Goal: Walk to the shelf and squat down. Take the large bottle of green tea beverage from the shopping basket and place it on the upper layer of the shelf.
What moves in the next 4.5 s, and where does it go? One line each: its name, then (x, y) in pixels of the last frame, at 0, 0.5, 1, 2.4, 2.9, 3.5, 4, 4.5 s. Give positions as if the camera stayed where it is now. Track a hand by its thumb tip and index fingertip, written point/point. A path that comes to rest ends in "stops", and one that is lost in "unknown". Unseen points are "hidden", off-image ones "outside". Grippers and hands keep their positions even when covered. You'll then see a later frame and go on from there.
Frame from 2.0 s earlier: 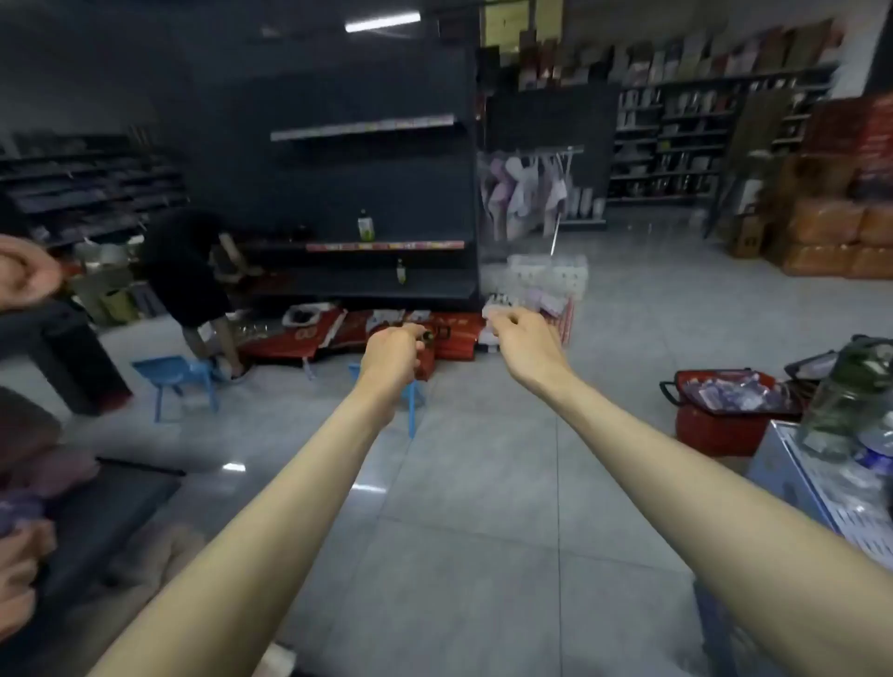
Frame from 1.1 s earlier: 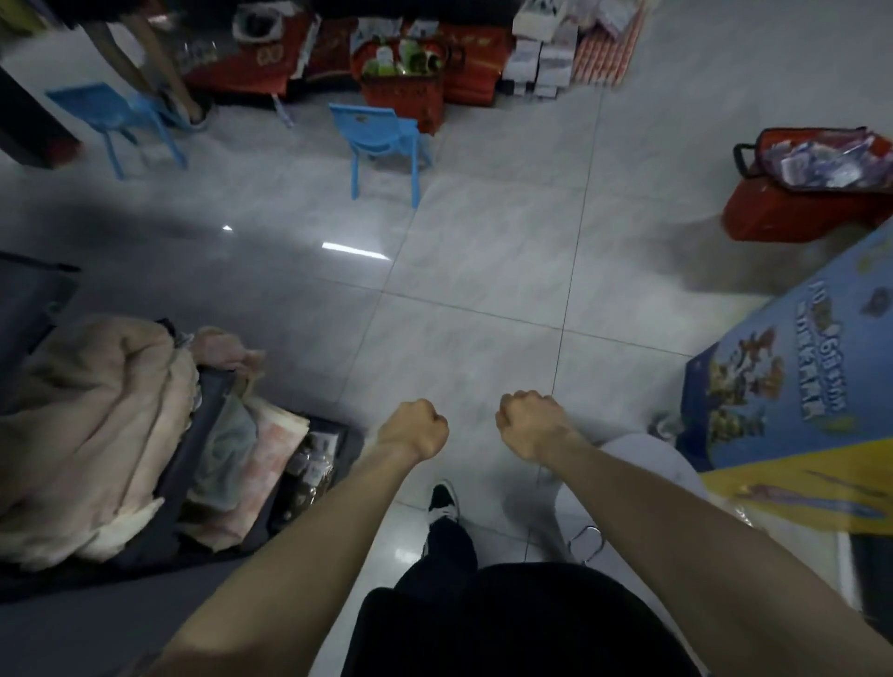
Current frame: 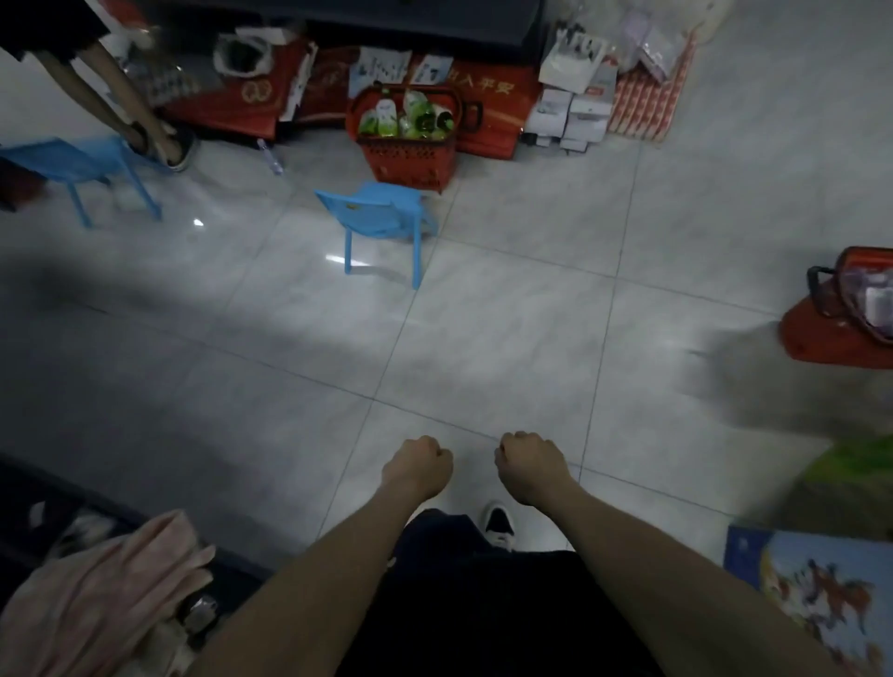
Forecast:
left hand: (438, 453)/(431, 472) (414, 313)/(412, 325) (413, 200)/(411, 214) (404, 20)/(404, 33) (392, 5)/(393, 21) outside/(364, 13) (356, 13)/(354, 20) (386, 65)/(389, 69)
right hand: (505, 449)/(512, 453) (479, 302)/(489, 309) (476, 184)/(480, 193) (433, 4)/(438, 13) outside outside/(400, 5) (383, 6)/(389, 14) (403, 67)/(406, 70)

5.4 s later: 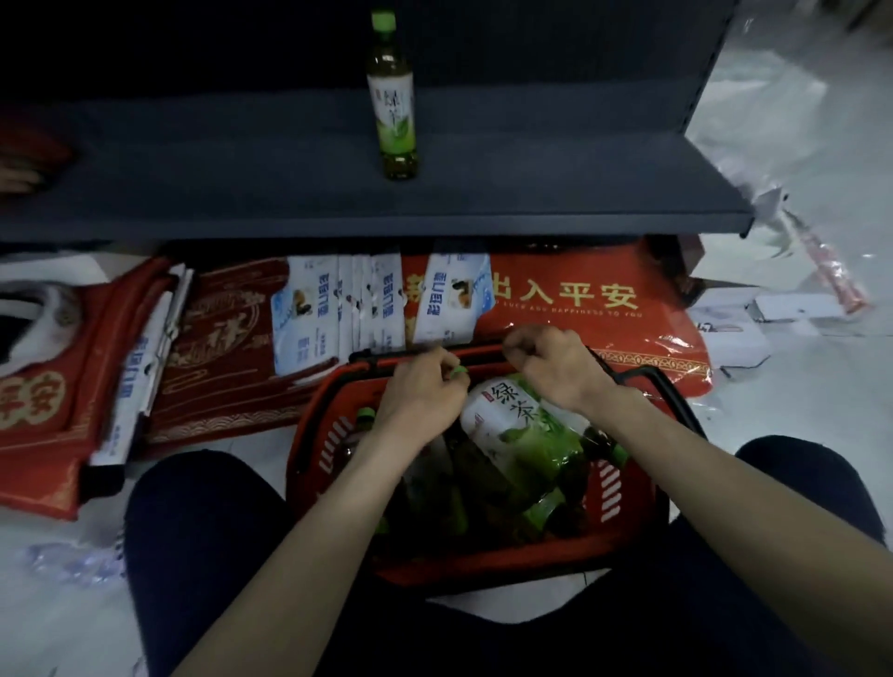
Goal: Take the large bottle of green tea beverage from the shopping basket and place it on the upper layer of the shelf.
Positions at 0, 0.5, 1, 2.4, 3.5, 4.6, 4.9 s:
large green tea bottle: (519, 430) (519, 430) (520, 424) outside outside outside outside
left hand: (462, 370)/(461, 361) (491, 408)/(482, 414) (531, 401)/(512, 423) outside outside outside outside
right hand: (512, 351)/(504, 355) (530, 386)/(529, 395) (555, 410)/(547, 423) outside outside outside outside

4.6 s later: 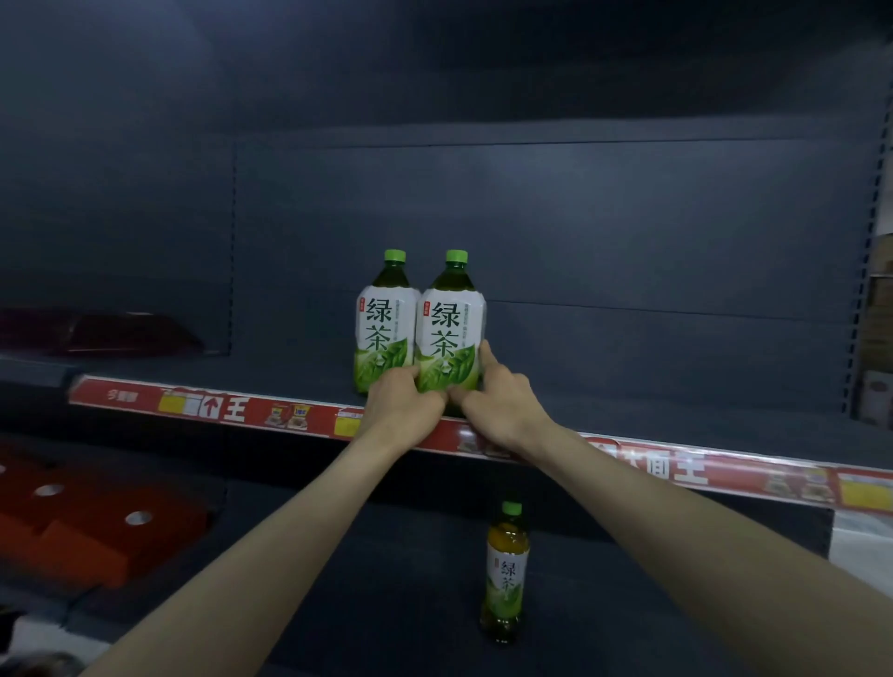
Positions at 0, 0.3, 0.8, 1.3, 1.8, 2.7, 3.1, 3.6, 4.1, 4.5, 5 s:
large green tea bottle: outside outside outside outside outside outside outside outside (603, 455) (605, 346) (554, 345)
left hand: (443, 389)/(448, 383) (464, 400)/(459, 368) outside outside outside outside outside outside/(548, 672) (594, 480)/(543, 411) (606, 360)/(572, 316) (550, 348)/(536, 329)
right hand: (454, 386)/(461, 350) (477, 396)/(483, 375) outside outside outside outside outside outside (597, 535)/(627, 433) (596, 415)/(624, 338) (552, 388)/(573, 331)

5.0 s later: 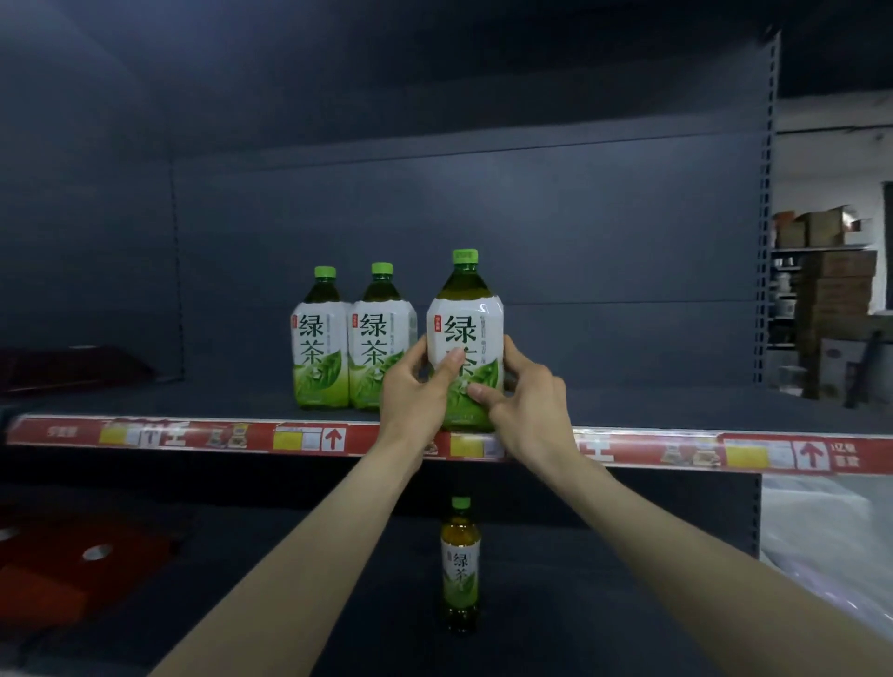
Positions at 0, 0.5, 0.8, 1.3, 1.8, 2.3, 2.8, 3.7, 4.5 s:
large green tea bottle: (465, 346) (460, 344) (455, 342) (442, 343) stops
left hand: (460, 349)/(450, 332) (438, 410)/(431, 372) (448, 418)/(421, 369) (432, 425)/(432, 394) (440, 420)/(432, 381) (501, 552)/(512, 530) outside outside outside
right hand: (468, 386)/(485, 331) (467, 399)/(478, 363) (457, 407)/(473, 371) (435, 402)/(468, 372) (463, 410)/(466, 390) (531, 556)/(515, 531) outside outside outside

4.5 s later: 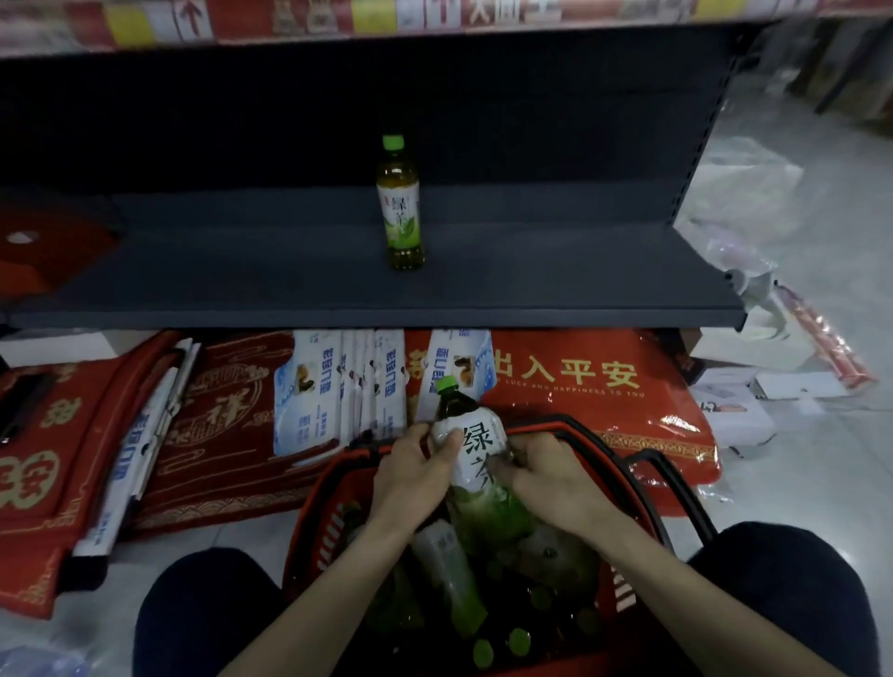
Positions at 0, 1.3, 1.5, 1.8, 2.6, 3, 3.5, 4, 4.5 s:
large green tea bottle: (477, 468) outside outside outside outside outside outside stops
large green tea bottle: (551, 554) (551, 554) (551, 554) (551, 554) (551, 554) (551, 554) (551, 554) (551, 554) (556, 511)
left hand: (463, 422)/(449, 427) outside outside outside outside outside outside (509, 270)/(517, 247) (533, 511)/(512, 461)
right hand: (491, 461)/(494, 473) outside outside outside outside outside outside (544, 297)/(534, 263) (555, 495)/(568, 474)

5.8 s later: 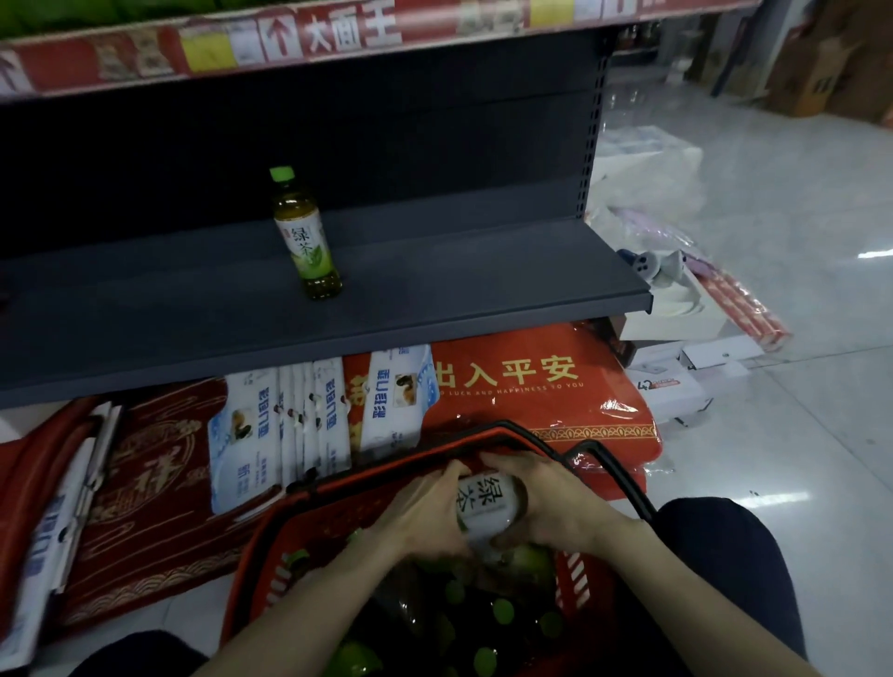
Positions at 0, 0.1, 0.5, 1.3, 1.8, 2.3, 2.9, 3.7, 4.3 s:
large green tea bottle: (487, 508) (477, 486) (431, 340) (430, 71) outside outside outside outside outside
left hand: (483, 556)/(469, 480) (481, 538)/(461, 458) (456, 374)/(393, 325) (388, 95)/outside outside outside outside outside (329, 343)/(344, 339)
right hand: (492, 552)/(479, 458) (483, 515)/(494, 405) (411, 373)/(455, 341) (426, 60)/(438, 13) outside outside outside outside (384, 346)/(369, 338)

